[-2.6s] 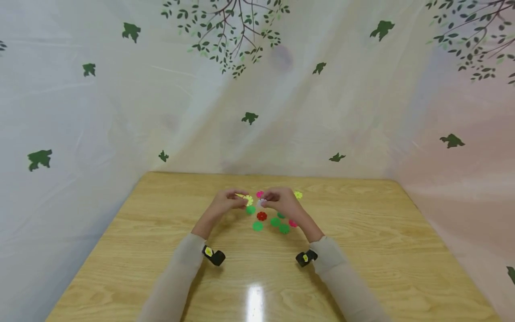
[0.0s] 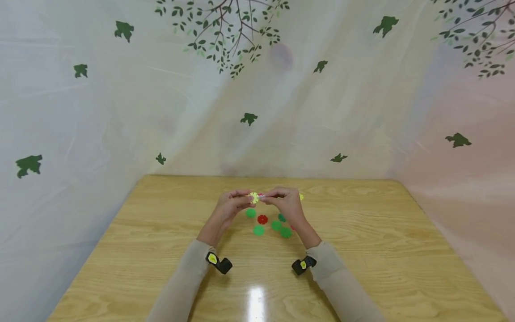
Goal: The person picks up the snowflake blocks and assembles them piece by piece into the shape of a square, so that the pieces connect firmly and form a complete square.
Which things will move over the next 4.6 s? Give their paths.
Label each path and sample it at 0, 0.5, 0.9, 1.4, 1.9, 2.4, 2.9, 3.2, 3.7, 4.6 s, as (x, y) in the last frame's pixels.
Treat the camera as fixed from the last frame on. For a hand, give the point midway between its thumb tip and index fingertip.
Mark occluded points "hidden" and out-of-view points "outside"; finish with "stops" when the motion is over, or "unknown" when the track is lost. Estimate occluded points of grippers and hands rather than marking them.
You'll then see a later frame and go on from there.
yellow snowflake block: (253, 198) (255, 197) (252, 201) (246, 205) (239, 199) (240, 200) (240, 200) (240, 199) (244, 198) (248, 201)
white snowflake block: (262, 197) (263, 197) (259, 199) (255, 203) (248, 197) (249, 198) (249, 198) (250, 196) (255, 196) (257, 198)
green snowflake block: (258, 230) (258, 230) (258, 230) (258, 230) (258, 230) (258, 230) (259, 221) (263, 199) (264, 195) (263, 194)
right hand: (263, 197) (263, 197) (260, 199) (257, 204) (256, 226) (259, 231) (260, 219) (264, 198) (265, 194) (265, 191)

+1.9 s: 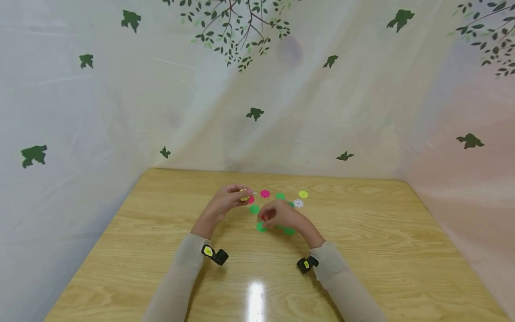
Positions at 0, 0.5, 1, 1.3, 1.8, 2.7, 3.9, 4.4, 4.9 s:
yellow snowflake block: (244, 196) (245, 196) (245, 196) (245, 195) (249, 195) (253, 198) (254, 200) (255, 203) (250, 205)
white snowflake block: (253, 193) (253, 194) (254, 194) (255, 192) (259, 193) (262, 195) (264, 198) (264, 199) hidden
green snowflake block: (261, 227) (262, 227) (263, 219) (268, 196) (269, 192) (268, 191) (270, 194) (268, 194) (262, 193)
left hand: (252, 192) (253, 193) (253, 192) (254, 190) (258, 192) (262, 193) (264, 196) (265, 195) (261, 193)
right hand: (260, 223) (263, 228) (264, 217) (269, 195) (270, 191) (270, 188) (270, 191) (269, 191) (272, 197)

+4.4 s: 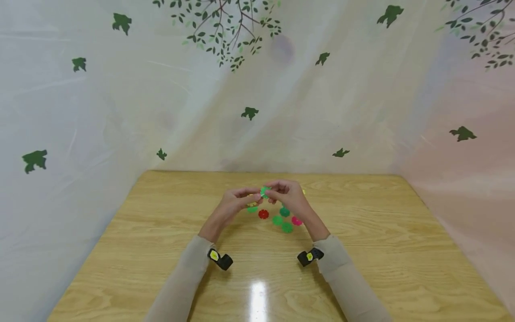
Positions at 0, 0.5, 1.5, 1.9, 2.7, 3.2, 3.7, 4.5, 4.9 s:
green snowflake block: (264, 192) (258, 192) (254, 195) (253, 195) (257, 197) stops
green snowflake block: (278, 220) (278, 220) (275, 220) (275, 216) (270, 191) (266, 191) stops
right hand: (265, 190) (269, 196) (275, 221) (275, 217) (268, 189) stops

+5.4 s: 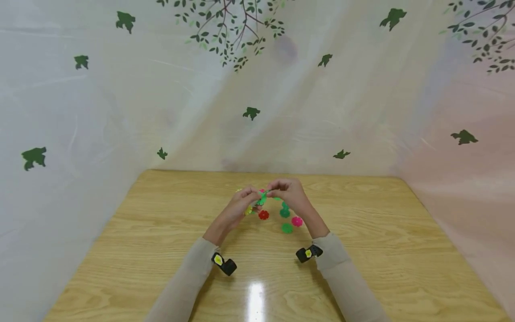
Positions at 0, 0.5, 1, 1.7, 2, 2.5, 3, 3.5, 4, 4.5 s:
green snowflake block: (262, 199) (258, 201) (253, 198) (253, 199) (251, 199) (251, 199) hidden hidden hidden (253, 205)
red snowflake block: (264, 215) (264, 215) (264, 215) (263, 214) (264, 213) (263, 197) (265, 184) (264, 184) (262, 184) (260, 186)
right hand: (267, 192) (263, 188) (265, 206) (265, 215) (266, 213) (265, 195) (266, 183) (263, 182) stops

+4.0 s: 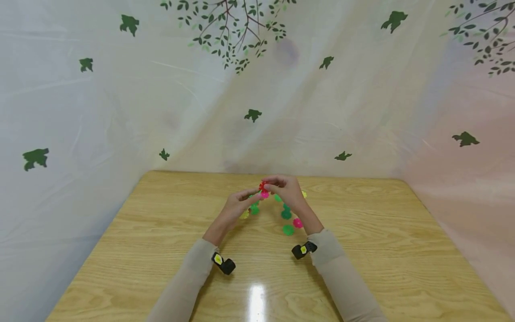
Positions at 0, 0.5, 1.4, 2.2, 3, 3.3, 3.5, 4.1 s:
yellow snowflake block: (245, 215) (243, 216) (247, 225) (235, 221) (235, 221) (236, 221) stops
white snowflake block: hidden hidden (251, 218) (238, 213) stops
green snowflake block: hidden (254, 207) (255, 209) (241, 205) stops
red snowflake block: (263, 186) (261, 188) (259, 192) (244, 190) stops
green snowflake block: (254, 210) (254, 210) (254, 210) (254, 210) (253, 210) (256, 211) (257, 208) (254, 191)
left hand: (262, 192) (260, 193) (263, 195) (247, 188) stops
right hand: (264, 183) (262, 185) (259, 190) (259, 201) (255, 210) (258, 210) (258, 207) (257, 191)

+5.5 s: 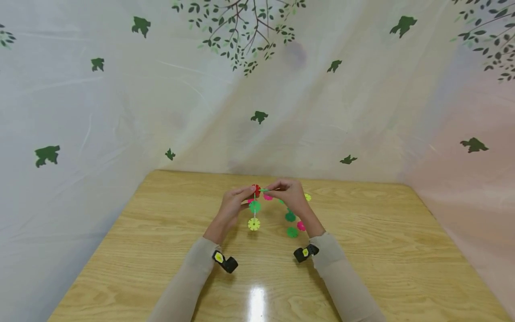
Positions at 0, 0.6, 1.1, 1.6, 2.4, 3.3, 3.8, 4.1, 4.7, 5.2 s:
green snowflake block: (292, 233) (292, 233) (292, 233) (292, 233) (292, 233) (281, 208) (269, 187) stops
right hand: (266, 191) (267, 191) (266, 192) (264, 193) (286, 224) (280, 210) (270, 186) stops

